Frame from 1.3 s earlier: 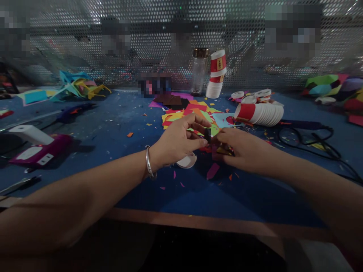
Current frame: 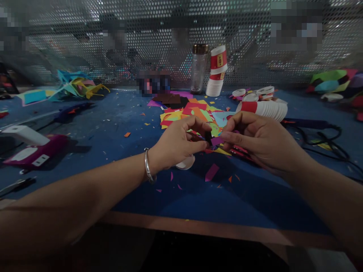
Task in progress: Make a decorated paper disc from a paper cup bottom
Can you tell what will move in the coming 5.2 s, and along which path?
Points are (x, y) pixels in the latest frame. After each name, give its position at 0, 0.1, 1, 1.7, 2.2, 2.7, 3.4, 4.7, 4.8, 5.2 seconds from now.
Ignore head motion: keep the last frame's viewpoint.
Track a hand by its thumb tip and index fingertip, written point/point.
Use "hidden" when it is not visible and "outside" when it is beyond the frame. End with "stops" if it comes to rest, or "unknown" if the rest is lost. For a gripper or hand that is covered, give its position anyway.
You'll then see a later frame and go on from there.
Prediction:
small black paper strip: (208, 139) (208, 140) (213, 144) (214, 144) (214, 144) (215, 145) (210, 142) (214, 142) (214, 142) (212, 139)
pointed purple paper strip: (217, 141) (217, 140) (219, 142) (228, 139) (229, 140) (230, 140) (224, 135) (227, 137) (227, 137) (226, 132)
left hand: (209, 148)/(208, 132) (211, 149)/(209, 134) (215, 149)/(209, 134) (215, 145)/(210, 133) (216, 145)/(211, 134) (215, 147)/(210, 134) (215, 144)/(206, 131) (217, 142)/(214, 138) (216, 143)/(214, 138) (214, 141)/(208, 135)
right hand: (214, 138)/(227, 135) (214, 139)/(227, 136) (210, 142)/(224, 137) (210, 150)/(218, 145) (210, 150)/(220, 147) (212, 150)/(220, 147) (215, 148)/(219, 137) (211, 144)/(222, 142) stops

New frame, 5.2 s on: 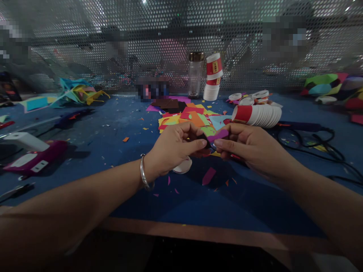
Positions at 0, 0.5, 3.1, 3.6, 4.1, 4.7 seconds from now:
small black paper strip: (207, 143) (209, 144) (205, 133) (210, 140) (213, 146) (215, 148)
pointed purple paper strip: (218, 136) (217, 135) (199, 122) (206, 129) (209, 135) (209, 137)
dark blue hot glue gun: (301, 126) (301, 126) hidden hidden hidden (282, 144)
left hand: (209, 144)/(203, 139) (212, 146)/(203, 142) (201, 136)/(198, 135) (206, 141)/(204, 142) (210, 146)/(206, 149) (213, 148)/(207, 149)

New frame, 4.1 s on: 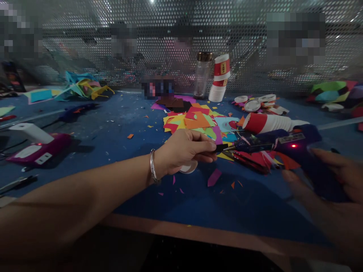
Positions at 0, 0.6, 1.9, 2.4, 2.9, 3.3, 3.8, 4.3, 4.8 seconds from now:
small black paper strip: (221, 147) (222, 149) (218, 141) (215, 131) (217, 133) (215, 133) (213, 131) (212, 131) (214, 134)
pointed purple paper strip: (217, 136) (217, 138) (211, 132) (208, 122) (210, 123) (208, 123) (206, 121) (206, 120) (208, 124)
pointed purple paper strip: (214, 178) (214, 178) (214, 178) (214, 178) (214, 178) (214, 178) (209, 177) (214, 163) (224, 144)
dark blue hot glue gun: hidden (294, 149) hidden hidden (342, 155) stops
left hand: (217, 147)/(214, 150) (221, 150)/(215, 150) (211, 141)/(211, 144) (213, 136)/(207, 133) (211, 136)/(207, 135) (211, 137)/(208, 134) (209, 135)/(206, 131) (208, 134)/(205, 129) (209, 138)/(206, 132)

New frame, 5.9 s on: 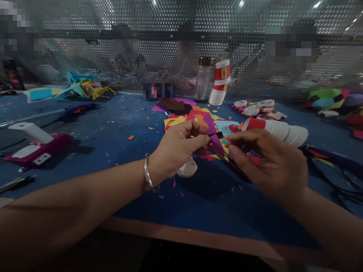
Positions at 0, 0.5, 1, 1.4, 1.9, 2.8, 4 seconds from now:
small black paper strip: (218, 135) (223, 135) (223, 134) (224, 135) (223, 137) (225, 141) (218, 140)
pointed purple paper strip: (209, 125) (213, 124) (213, 123) (216, 124) (220, 125) (209, 136) (204, 142)
pointed purple paper strip: (218, 147) (222, 143) (220, 141) (223, 145) (224, 148) (232, 144) (227, 142)
left hand: (210, 138)/(206, 134) (218, 139)/(211, 134) (218, 139)/(211, 133) (220, 140)/(213, 133) (221, 142)/(214, 131) (230, 150)/(222, 139) (217, 149)/(219, 131)
right hand: (229, 147)/(225, 142) (220, 145)/(225, 140) (219, 146)/(222, 145) (224, 141)/(225, 142) (224, 141)/(228, 146) (234, 145)/(229, 151) (226, 141)/(225, 143)

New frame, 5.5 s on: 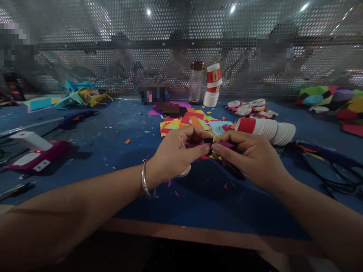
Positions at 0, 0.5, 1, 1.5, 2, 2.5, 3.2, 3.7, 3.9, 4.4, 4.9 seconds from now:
small black paper strip: (209, 144) (204, 141) (204, 141) (204, 142) (202, 147) (219, 125) (209, 134) (204, 138) (204, 138) (206, 138) (203, 143)
pointed purple paper strip: (195, 144) (192, 143) (192, 143) (194, 146) (192, 150) (206, 124) (198, 135) (193, 137) (192, 136) (195, 138) (192, 144)
pointed purple paper strip: (222, 145) (212, 143) (212, 144) (212, 145) (210, 148) (228, 128) (220, 132) (215, 137) (213, 137) (215, 137) (212, 140)
white paper cup bottom: (183, 169) (183, 169) (183, 169) (183, 169) (179, 162) (186, 156) (200, 145) (200, 143) (200, 143) (200, 147) (193, 147)
left hand: (215, 151)/(212, 140) (207, 146)/(205, 138) (207, 146)/(206, 135) (201, 140)/(195, 135) (180, 173)/(179, 157) (175, 120)/(191, 115) (205, 163)/(206, 136) (212, 158)/(207, 133) (210, 159)/(206, 131) (200, 124)/(208, 141) (195, 129)/(209, 138)
right hand: (206, 147)/(215, 154) (211, 141)/(215, 149) (212, 139)/(217, 149) (210, 140)/(218, 149) (209, 142)/(216, 151) (230, 121)/(234, 131) (225, 130)/(226, 135) (220, 138)/(218, 139) (218, 140)/(217, 140) (220, 138)/(222, 137) (215, 140)/(219, 139)

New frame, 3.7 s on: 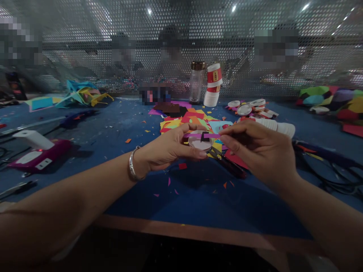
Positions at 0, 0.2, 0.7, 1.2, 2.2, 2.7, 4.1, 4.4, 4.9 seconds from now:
small black paper strip: (204, 138) (204, 137) (206, 137) (203, 142) (197, 155) (198, 159) (197, 157) (196, 159) (198, 163)
pointed purple paper strip: (193, 136) (192, 135) (195, 138) (192, 143) (186, 155) (185, 159) (188, 158) (188, 160) (187, 163)
pointed purple paper strip: (214, 137) (213, 136) (215, 136) (212, 139) (205, 151) (205, 155) (207, 157) (205, 157) (205, 160)
white paper cup bottom: (200, 142) (200, 141) (200, 146) (193, 146) (197, 155) (195, 161) (197, 158) (197, 162) (198, 164)
left hand: (211, 157)/(207, 132) (210, 158)/(206, 131) (200, 123)/(207, 140) (195, 128)/(209, 137) (203, 138)/(210, 150) (214, 154)/(206, 154) (210, 174)/(210, 159) (199, 182)/(207, 158) (201, 184)/(203, 158)
right hand: (220, 137)/(218, 138) (218, 139)/(217, 140) (220, 137)/(221, 136) (215, 139)/(218, 138) (206, 156)/(209, 151) (205, 156)/(206, 155) (209, 156)/(209, 156) (208, 154)/(210, 157) (210, 160)/(211, 162)

